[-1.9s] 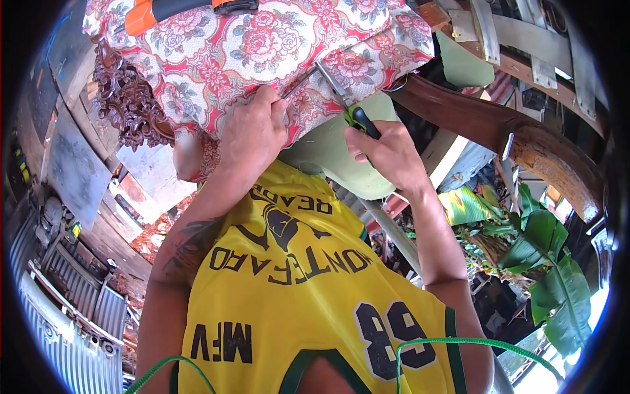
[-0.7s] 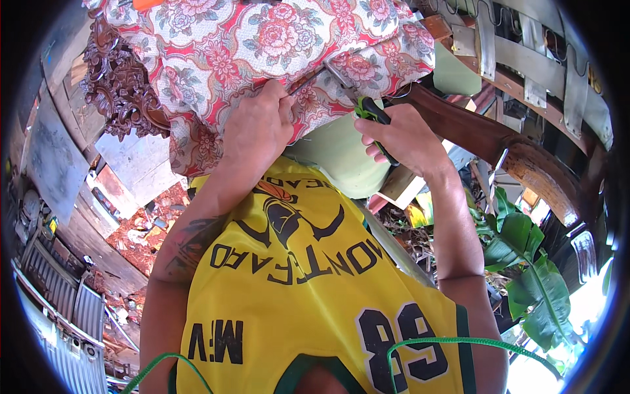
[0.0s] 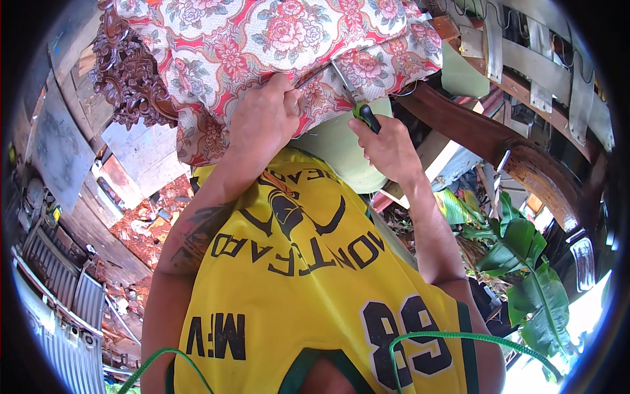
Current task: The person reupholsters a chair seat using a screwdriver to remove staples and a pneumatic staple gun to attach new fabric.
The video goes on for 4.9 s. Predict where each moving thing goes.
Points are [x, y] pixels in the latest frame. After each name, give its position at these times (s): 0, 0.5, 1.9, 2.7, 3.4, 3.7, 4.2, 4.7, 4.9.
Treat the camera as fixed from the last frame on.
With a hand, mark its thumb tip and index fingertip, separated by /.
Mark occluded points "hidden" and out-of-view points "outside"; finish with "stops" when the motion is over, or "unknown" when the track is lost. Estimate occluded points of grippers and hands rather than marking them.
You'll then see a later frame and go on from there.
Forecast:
yellow-handled screwdriver: [305, 79] [301, 79] [329, 96] [330, 79] [329, 76] [328, 78] [336, 83] [341, 89] [338, 89]
left hand: [295, 93]/[286, 93] [292, 93]/[283, 94] [316, 110]/[309, 108] [322, 90]/[316, 85] [316, 92]/[308, 85] [319, 89]/[309, 84] [326, 105]/[320, 101] [336, 105]/[335, 91] [334, 103]/[329, 96]

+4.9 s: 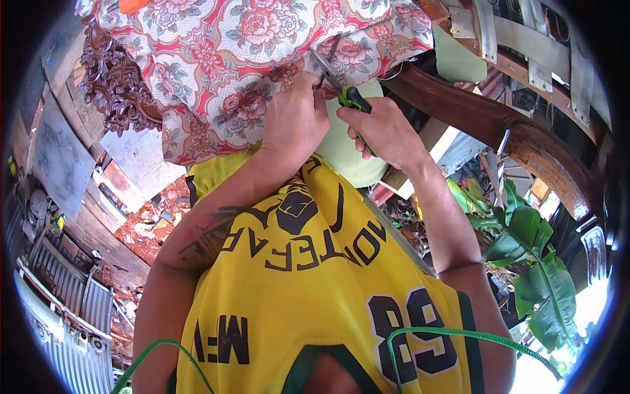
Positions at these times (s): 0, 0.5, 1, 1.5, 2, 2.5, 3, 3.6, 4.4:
green-handled needle-nose pliers: [348, 96] [344, 94] [342, 96] [351, 88] [353, 86] [355, 76] [344, 97] [327, 103] [353, 125]
yellow-handled screwdriver: [322, 78] [323, 72] [322, 74] [317, 81] [286, 74] [281, 77] stops
left hand: [318, 93]/[313, 86] [320, 90]/[312, 87] [317, 91]/[311, 88] [310, 90]/[302, 87] [281, 89]/[269, 90] [273, 92]/[263, 95] stops
right hand: [342, 113]/[354, 131] [341, 113]/[354, 134] [338, 116]/[350, 130] [343, 101]/[350, 117] [341, 99]/[352, 113] [347, 91]/[367, 117] [337, 120]/[349, 130] [318, 114]/[319, 127] [361, 140]/[355, 166]

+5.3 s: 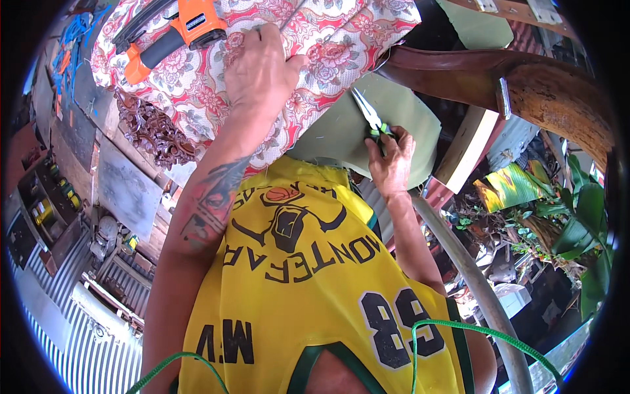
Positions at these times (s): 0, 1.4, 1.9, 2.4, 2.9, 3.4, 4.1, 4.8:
green-handled needle-nose pliers: [378, 128] hidden hidden [367, 155] stops
yellow-handled screwdriver: hidden [237, 92] [227, 103] [231, 106] [233, 102] [235, 104] [224, 97] [199, 100]
pink floral upholstery fabric: [285, 54] [266, 54] [255, 65] [257, 65] [256, 59] [256, 62] [247, 62] [249, 64]
left hand: [297, 55]/[269, 38] [269, 109]/[233, 95] [262, 114]/[221, 98] [263, 114]/[224, 98] [263, 114]/[225, 101] [263, 115]/[226, 101] [229, 118]/[220, 112] [200, 118]/[196, 108]
right hand: [369, 144]/[380, 137] [337, 114]/[336, 99] [304, 80]/[304, 64] [304, 91]/[301, 72] [300, 99]/[298, 75] [303, 100]/[301, 81] [316, 81]/[317, 74] [328, 155]/[333, 147]

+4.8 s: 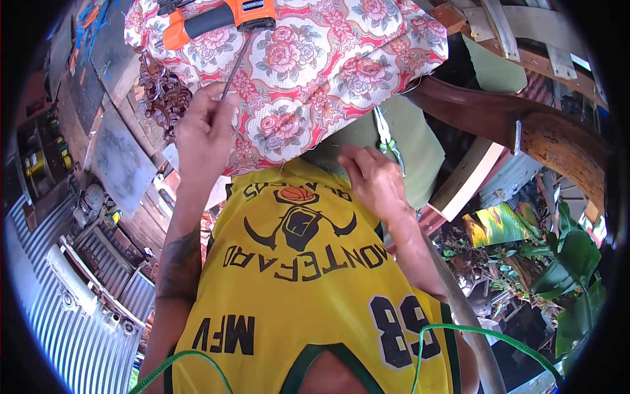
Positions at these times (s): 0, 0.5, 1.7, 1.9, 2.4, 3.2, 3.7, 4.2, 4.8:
yellow-handled screwdriver: [230, 82] [235, 103] [222, 89] [228, 81] [230, 90] [288, 95] [353, 4] [357, 13] hidden
pink floral upholstery fabric: [287, 59] [286, 63] [288, 64] [288, 63] [292, 65] [276, 59] [292, 64] [290, 67] [267, 63]
left hand: [228, 99]/[225, 89] [244, 119]/[235, 107] [272, 115]/[220, 95] [285, 114]/[220, 89] [284, 120]/[223, 93] [281, 103]/[287, 87] [271, 115]/[269, 80] [279, 128]/[268, 86] [251, 164]/[266, 144]
right hand: [342, 162]/[347, 156] [308, 164]/[314, 147] [351, 141]/[353, 132] [334, 106]/[336, 94] [304, 87]/[328, 77] [288, 168]/[295, 142] outside [337, 3]/outside [346, 132]/[349, 141]

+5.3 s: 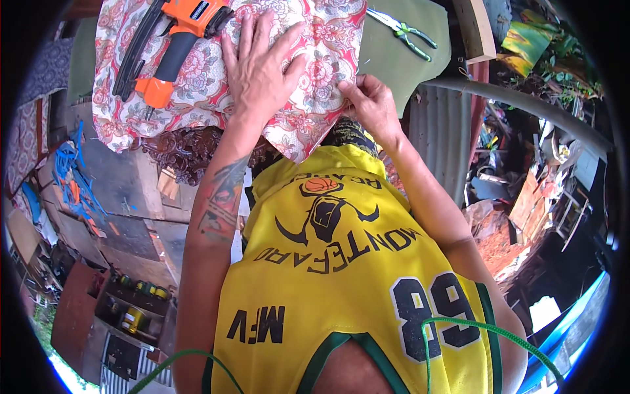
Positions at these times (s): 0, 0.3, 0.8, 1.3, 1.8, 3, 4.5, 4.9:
pink floral upholstery fabric: [241, 54] [242, 53] [243, 55] [244, 53] [243, 57] [243, 56] [251, 36] [252, 29]
left hand: [305, 59]/[305, 26] [308, 68]/[303, 26] [308, 74]/[297, 25] [307, 78]/[288, 35] [313, 87]/[284, 40] [316, 86]/[276, 45] [298, 67]/[291, 30] [297, 62]/[287, 27]

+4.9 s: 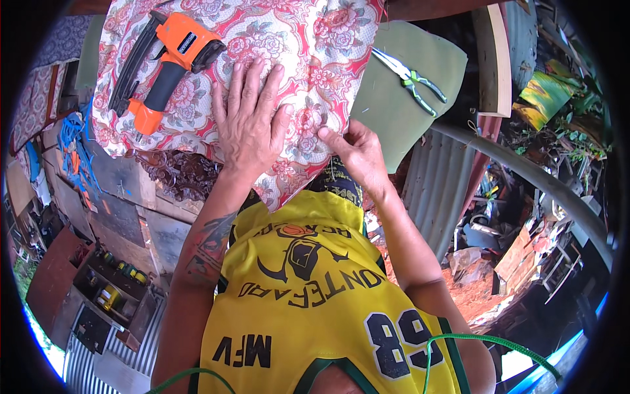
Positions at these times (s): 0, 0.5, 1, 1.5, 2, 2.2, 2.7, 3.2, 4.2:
pink floral upholstery fabric: [244, 64] [249, 64] [242, 53] [225, 43] stops
red air hose: hidden hidden hidden hidden hidden hidden [95, 43] [62, 168] [178, 175]
left hand: [287, 105]/[281, 66] [297, 83]/[297, 46] [284, 139]/[283, 110] [161, 154]/[157, 143] [118, 36]/[119, 35] [136, 21]/[136, 27] [102, 51]/[104, 46] [44, 177]/[43, 167] [178, 189]/[163, 171]
right hand: [322, 130]/[326, 135] [344, 123]/[346, 140] [386, 111]/[382, 129] [373, 123]/[382, 132] [391, 182]/[403, 188] [397, 205]/[406, 213] [385, 185]/[392, 185] [326, 132]/[337, 128] [161, 152]/[161, 155]

